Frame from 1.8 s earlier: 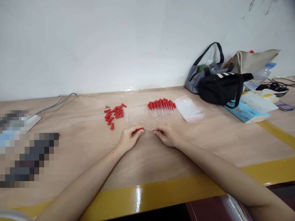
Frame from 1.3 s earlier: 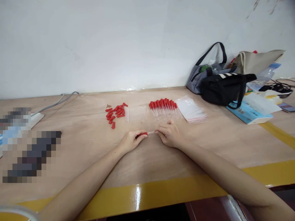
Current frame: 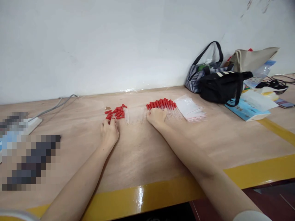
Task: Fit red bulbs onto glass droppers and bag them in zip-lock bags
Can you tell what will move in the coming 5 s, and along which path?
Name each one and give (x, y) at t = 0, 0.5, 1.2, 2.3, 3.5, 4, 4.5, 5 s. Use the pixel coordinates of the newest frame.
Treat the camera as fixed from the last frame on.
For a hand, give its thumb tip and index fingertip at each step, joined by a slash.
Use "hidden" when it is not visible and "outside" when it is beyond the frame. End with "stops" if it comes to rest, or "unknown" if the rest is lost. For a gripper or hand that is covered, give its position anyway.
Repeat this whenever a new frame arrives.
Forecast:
red rubber bulb: hidden (122, 123) (131, 125) (142, 132) (146, 108) stops
clear glass dropper tube: hidden hidden (146, 109) (152, 131) (150, 116) stops
left hand: (116, 124)/(116, 122) (123, 123)/(124, 120) (134, 126)/(134, 124) (144, 133)/(146, 132) (122, 120)/(121, 117) (120, 119)/(120, 118) (120, 119)/(120, 117) (125, 120)/(125, 117)
right hand: (150, 111)/(152, 114) (146, 112)/(148, 115) (148, 112)/(149, 113) (156, 131)/(153, 132) (152, 117)/(154, 121) (150, 111)/(153, 114) (144, 113)/(146, 114) (149, 113)/(150, 114)

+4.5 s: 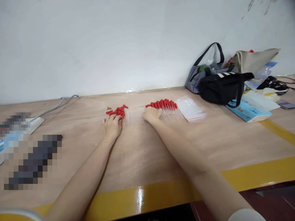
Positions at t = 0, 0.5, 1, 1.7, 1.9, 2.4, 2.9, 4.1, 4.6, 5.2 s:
red rubber bulb: (120, 119) (125, 118) (141, 128) (144, 134) (144, 134) (144, 136) (143, 112) (146, 108) stops
clear glass dropper tube: hidden (149, 110) (153, 125) (154, 133) (153, 133) (152, 135) (150, 117) hidden (148, 115) (148, 115)
red rubber bulb: hidden hidden hidden hidden hidden hidden hidden (114, 120) (121, 116) (140, 124)
clear glass dropper tube: hidden hidden hidden hidden hidden hidden hidden hidden (154, 115) (149, 127)
left hand: (121, 119)/(121, 118) (126, 120)/(126, 117) (143, 129)/(145, 126) (146, 135)/(148, 134) (147, 136)/(148, 136) (147, 138)/(148, 138) (124, 120)/(121, 119) (115, 119)/(116, 118) (122, 118)/(123, 113) (143, 126)/(143, 125)
right hand: (145, 113)/(147, 114) (150, 113)/(151, 114) (159, 128)/(154, 126) (157, 132)/(154, 133) (157, 132)/(155, 134) (155, 134)/(154, 136) (150, 118)/(151, 121) (142, 115)/(143, 115) (155, 120)/(154, 118) (154, 129)/(150, 128)

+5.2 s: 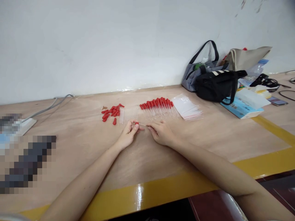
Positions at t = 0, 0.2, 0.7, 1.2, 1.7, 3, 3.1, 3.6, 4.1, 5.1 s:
red rubber bulb: (136, 123) (136, 124) (138, 124) (137, 128) (140, 132) (141, 106) stops
clear glass dropper tube: (145, 126) (146, 125) (147, 126) (148, 129) (149, 130) (144, 112) stops
red rubber bulb: hidden hidden hidden hidden hidden (113, 122) (113, 122) (113, 119) (134, 125) (140, 131)
clear glass dropper tube: hidden hidden hidden hidden hidden hidden hidden hidden (150, 122) (149, 131)
left hand: (139, 125)/(139, 124) (139, 126)/(135, 124) (138, 125)/(139, 122) (140, 128)/(140, 126) (142, 134)/(143, 132) (117, 121)/(116, 118) (117, 121)/(116, 118) (116, 120)/(116, 118) (136, 126)/(137, 123) (142, 133)/(143, 132)
right hand: (150, 128)/(146, 127) (152, 128)/(148, 127) (152, 129)/(148, 127) (150, 132)/(146, 131) (153, 130)/(149, 132) (144, 111)/(146, 114) (142, 111)/(145, 114) (136, 115)/(137, 115) (154, 125)/(149, 122) (152, 131)/(148, 131)

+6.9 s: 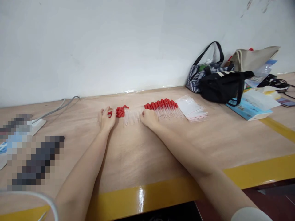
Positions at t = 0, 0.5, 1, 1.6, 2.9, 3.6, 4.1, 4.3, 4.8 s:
pile of red rubber bulbs: (118, 112) (122, 110) (123, 111) (125, 111) (124, 115) stops
red rubber bulb: hidden hidden hidden hidden (142, 127) (144, 131) (145, 133) (144, 132) (153, 104)
clear glass dropper tube: hidden hidden (150, 111) (159, 114) (153, 125) (153, 129) (153, 131) (153, 130) (156, 112)
left hand: (115, 112)/(109, 108) (124, 111)/(123, 108) unknown
right hand: (143, 114)/(143, 115) (140, 119)/(140, 116) (152, 116)/(150, 111) (162, 121)/(159, 116) (158, 126)/(153, 125) (156, 129)/(153, 131) (155, 130)/(156, 133) (154, 130)/(155, 133) (158, 111)/(158, 115)

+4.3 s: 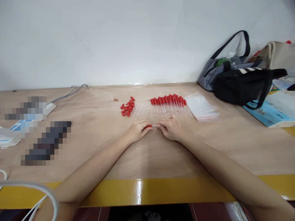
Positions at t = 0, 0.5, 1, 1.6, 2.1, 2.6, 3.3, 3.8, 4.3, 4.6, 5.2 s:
red rubber bulb: (148, 126) (160, 99) hidden hidden hidden hidden hidden hidden hidden hidden hidden
clear glass dropper tube: (157, 126) (163, 107) hidden hidden hidden hidden hidden hidden hidden hidden hidden
red rubber bulb: hidden hidden (124, 113) (122, 113) (132, 111) (141, 117) (144, 124) (145, 124) (157, 99) (162, 98) hidden
clear glass dropper tube: hidden hidden hidden hidden (157, 114) (153, 117) (154, 124) (153, 124) (161, 106) (164, 104) hidden
left hand: (153, 127)/(153, 128) (135, 112)/(134, 110) (128, 111)/(125, 108) (129, 111)/(126, 112) (135, 112)/(134, 111) (143, 119)/(144, 116) (147, 125)/(148, 124) (148, 125)/(150, 124) (132, 113)/(130, 110) (131, 112)/(128, 108) (132, 112)/(129, 110)
right hand: (158, 125)/(159, 128) (164, 107)/(163, 111) (152, 111)/(155, 113) (154, 112)/(156, 112) (161, 119)/(156, 116) (159, 121)/(154, 119) (158, 123)/(157, 124) (156, 123)/(158, 127) (162, 109)/(162, 113) (163, 104)/(163, 108) (149, 110)/(150, 109)

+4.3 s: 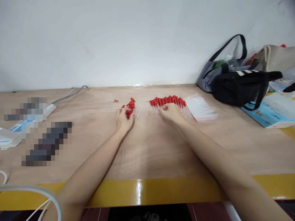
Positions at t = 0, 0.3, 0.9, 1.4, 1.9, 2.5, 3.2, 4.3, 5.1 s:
red rubber bulb: hidden hidden (127, 113) (132, 114) (147, 120) (146, 122) (147, 124) stops
clear glass dropper tube: hidden hidden hidden (150, 105) (159, 119) (156, 123) (156, 124) stops
left hand: (133, 114)/(131, 111) (131, 113)/(128, 109) (132, 113)/(130, 111) (130, 110)/(131, 110) (149, 121)/(150, 119) (149, 124)/(150, 123) (150, 126)/(151, 125) (152, 127)/(152, 125) (151, 128)/(150, 128)
right hand: (162, 110)/(162, 114) (163, 105)/(163, 109) (149, 111)/(150, 110) (149, 109)/(150, 110) (165, 122)/(157, 118) (160, 123)/(154, 123) (160, 125)/(155, 125) (155, 123)/(156, 125) (158, 125)/(159, 126)

